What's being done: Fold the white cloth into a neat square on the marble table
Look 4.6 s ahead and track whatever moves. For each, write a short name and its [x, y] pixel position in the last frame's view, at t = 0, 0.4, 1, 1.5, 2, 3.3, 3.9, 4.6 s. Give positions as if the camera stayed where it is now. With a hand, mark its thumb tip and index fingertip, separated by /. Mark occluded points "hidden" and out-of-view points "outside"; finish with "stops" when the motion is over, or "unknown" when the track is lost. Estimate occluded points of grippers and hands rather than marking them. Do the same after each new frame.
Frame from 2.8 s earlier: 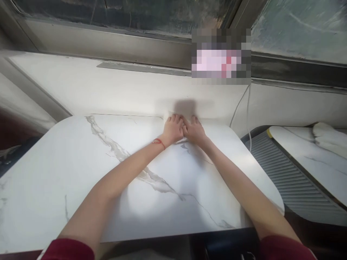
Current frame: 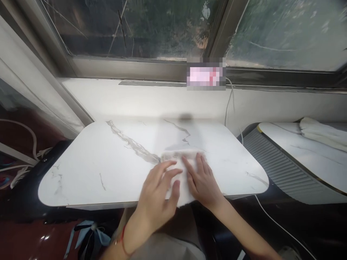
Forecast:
folded white cloth: [183, 175] [192, 177] [205, 134] [208, 126] [210, 132] [192, 130] [189, 126] [183, 159]
left hand: [181, 181]/[182, 167] [193, 180]/[190, 162] [208, 138]/[204, 127] [210, 126]/[206, 119] [213, 133]/[209, 125] [193, 135]/[192, 125] [192, 129]/[190, 120] [183, 166]/[184, 150]
right hand: [190, 173]/[187, 157] [195, 177]/[194, 158] [209, 134]/[207, 127] [211, 123]/[209, 119] [214, 130]/[212, 125] [195, 130]/[192, 122] [192, 124]/[191, 118] [187, 160]/[185, 146]

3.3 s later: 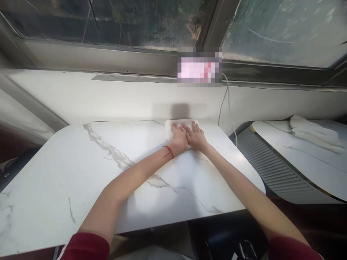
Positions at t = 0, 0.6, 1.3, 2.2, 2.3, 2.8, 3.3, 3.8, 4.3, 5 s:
folded white cloth: [183, 133] [180, 128] [174, 169] [152, 134] [151, 130] [151, 127] [152, 152] [133, 209] [129, 146] [121, 133]
left hand: [184, 139]/[183, 128] [183, 132]/[181, 122] [173, 178]/[175, 159] [152, 140]/[149, 128] [151, 135]/[148, 124] [150, 131]/[148, 121] [149, 159]/[147, 143] [128, 205]/[127, 192] [125, 150]/[127, 140] [115, 137]/[116, 128]
right hand: [186, 133]/[184, 124] [183, 126]/[182, 118] [178, 170]/[176, 153] [153, 135]/[153, 127] [152, 131]/[151, 124] [152, 127]/[151, 121] [151, 153]/[153, 142] [137, 211]/[136, 197] [134, 149]/[132, 139] [128, 134]/[124, 127]

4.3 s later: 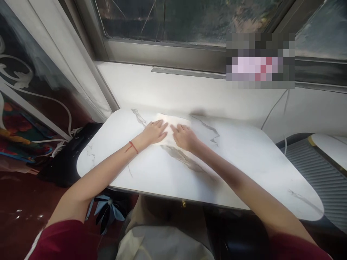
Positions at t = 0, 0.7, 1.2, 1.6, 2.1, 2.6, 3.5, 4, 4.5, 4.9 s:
folded white cloth: [169, 130] [162, 118] [151, 133] [125, 159] [111, 149] [146, 119] [164, 162] [174, 166] [174, 141] [177, 123]
left hand: [166, 133]/[168, 124] [157, 121]/[158, 113] [147, 133]/[146, 133] [121, 167]/[118, 154] [103, 149]/[106, 141] unknown
right hand: [174, 134]/[171, 125] [168, 120]/[164, 114] [152, 139]/[151, 129] [126, 173]/[125, 161] [107, 165]/[109, 149] [144, 124]/[143, 118] [168, 169]/[167, 162] [180, 176]/[176, 160] [182, 146]/[176, 137] [183, 127]/[179, 119]

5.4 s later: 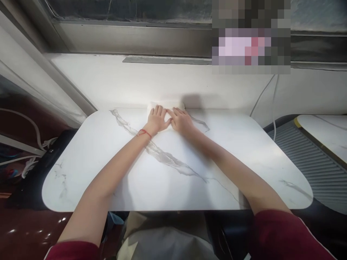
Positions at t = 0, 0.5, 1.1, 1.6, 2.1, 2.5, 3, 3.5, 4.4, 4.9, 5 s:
folded white cloth: [166, 115] [168, 124] [191, 189] [194, 142] [195, 119] [195, 117] [202, 143] [236, 177] [236, 121] [238, 121] [238, 124]
left hand: [170, 119]/[165, 109] [172, 130]/[167, 119] [200, 195]/[195, 167] [201, 148]/[197, 129] [200, 121]/[199, 110] [200, 118]/[199, 108] [211, 146]/[206, 130] [250, 188]/[246, 163] [246, 123]/[240, 111] [246, 124]/[239, 112] [247, 128]/[240, 115]
right hand: [172, 119]/[168, 110] [176, 127]/[171, 121] [204, 185]/[197, 165] [199, 142]/[195, 129] [202, 115]/[200, 108] [203, 113]/[200, 106] [213, 140]/[206, 128] [253, 183]/[254, 163] [246, 119]/[239, 111] [247, 120]/[240, 112] [248, 123]/[242, 115]

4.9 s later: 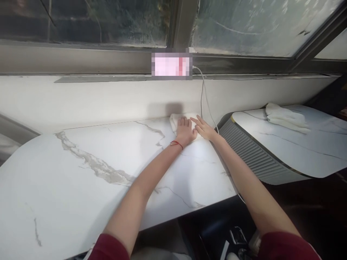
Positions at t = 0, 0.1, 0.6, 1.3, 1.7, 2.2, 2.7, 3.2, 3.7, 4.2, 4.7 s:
folded white cloth: [189, 127] [189, 129] [202, 169] [164, 142] [150, 130] [153, 128] [145, 160] [107, 215] [97, 154] [101, 136] [103, 136]
left hand: [193, 129]/[188, 119] [194, 132]/[189, 122] [214, 175]/[206, 154] [172, 148]/[168, 134] [156, 132]/[153, 122] [155, 132]/[153, 121] [151, 169]/[148, 151] [113, 227]/[114, 196] [100, 159]/[100, 144] [103, 140]/[103, 129] [102, 139]/[102, 129]
right hand: [195, 125]/[190, 119] [196, 128]/[191, 121] [212, 167]/[206, 151] [173, 142]/[168, 131] [158, 128]/[155, 120] [157, 128]/[155, 120] [152, 163]/[146, 148] [116, 220]/[114, 192] [102, 156]/[103, 143] [106, 137]/[106, 128] [106, 136]/[106, 128]

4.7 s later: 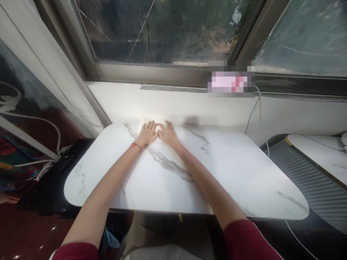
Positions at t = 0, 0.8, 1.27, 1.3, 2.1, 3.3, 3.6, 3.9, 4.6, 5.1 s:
folded white cloth: [156, 129] [137, 181] [104, 176] [104, 175] [130, 133] [146, 167] [156, 185] [162, 173] [185, 133] [185, 131]
left hand: [156, 132]/[156, 124] [138, 192]/[141, 173] [104, 184]/[106, 167] [104, 181]/[105, 165] [129, 133]/[128, 127] [148, 174]/[145, 157] [161, 195]/[159, 173] [164, 179]/[161, 162] [187, 136]/[182, 127] [189, 133]/[184, 124]
right hand: [160, 130]/[159, 124] [141, 194]/[140, 174] [108, 188]/[104, 173] [108, 186]/[103, 171] [131, 137]/[129, 128] [151, 176]/[145, 161] [165, 198]/[156, 178] [167, 182]/[162, 165] [189, 136]/[184, 129] [191, 131]/[185, 125]

